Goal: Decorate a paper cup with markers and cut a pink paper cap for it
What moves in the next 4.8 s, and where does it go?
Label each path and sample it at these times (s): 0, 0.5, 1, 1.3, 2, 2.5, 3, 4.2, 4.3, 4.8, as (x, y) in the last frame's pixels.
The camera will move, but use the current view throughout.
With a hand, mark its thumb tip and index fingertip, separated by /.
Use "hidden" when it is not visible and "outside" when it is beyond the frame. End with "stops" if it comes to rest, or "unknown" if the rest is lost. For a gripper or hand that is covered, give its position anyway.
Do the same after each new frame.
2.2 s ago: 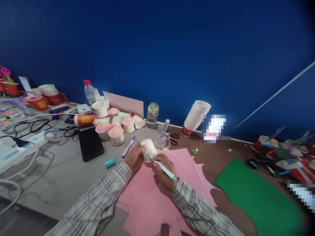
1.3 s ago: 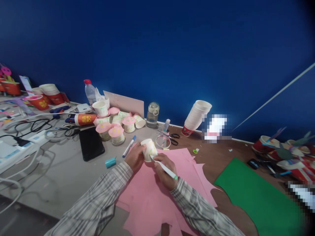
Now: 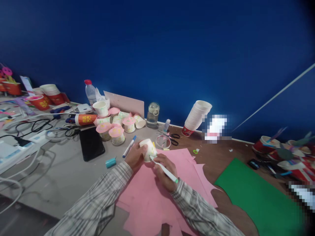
white marker with green end: (166, 171) (170, 165) (171, 164) (168, 167) stops
right hand: (157, 164)/(155, 160) (161, 160)/(158, 157) (163, 159)/(160, 155) (160, 161)/(156, 158) stops

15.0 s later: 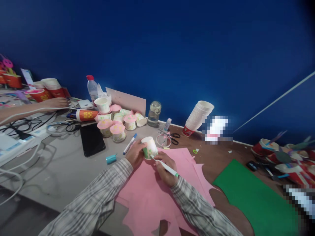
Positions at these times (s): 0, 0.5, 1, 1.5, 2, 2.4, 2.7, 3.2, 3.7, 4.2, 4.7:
white marker with green end: (166, 167) (167, 166) (171, 164) (172, 160) (168, 161) (169, 164) (171, 161) (171, 159) (173, 159) (182, 163) (176, 169)
green marker cap: (145, 152) (145, 152) (145, 151) hidden hidden hidden hidden hidden (138, 133) (160, 150) (155, 150)
right hand: (157, 161)/(154, 158) (158, 161)/(155, 158) (163, 158)/(160, 154) (166, 154)/(166, 146) (162, 156)/(160, 148) (161, 158)/(160, 149) (164, 157)/(163, 148) (164, 155)/(162, 147) (165, 155)/(165, 147) (175, 156)/(168, 149) (163, 163)/(163, 159)

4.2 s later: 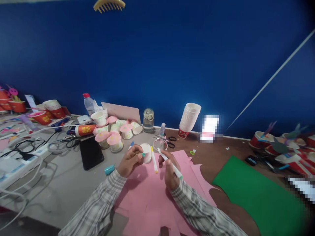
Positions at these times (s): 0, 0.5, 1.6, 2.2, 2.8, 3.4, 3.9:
white decorated paper cup: (146, 152) (146, 152) (146, 152) (146, 152) (143, 151) (137, 148) (138, 149)
white marker with green end: (171, 165) (165, 171) (163, 181) (164, 155) (162, 149) stops
green marker cap: (143, 155) (139, 155) (147, 160) (166, 142) (161, 142) stops
white marker with yellow cap: (154, 160) (154, 160) (154, 160) (154, 160) (152, 154) (148, 150) (161, 155)
left hand: (141, 155)/(142, 152) (138, 149)/(142, 154) (145, 160)/(150, 166) (144, 154)/(137, 142) (145, 155)/(139, 141) (144, 157)/(150, 151) (153, 167)/(154, 167)
right hand: (167, 159)/(161, 154) (157, 168)/(156, 164) (154, 176)/(145, 172) (163, 159)/(162, 145) (150, 164)/(151, 156) (156, 155)/(152, 153) (155, 162)/(152, 161)

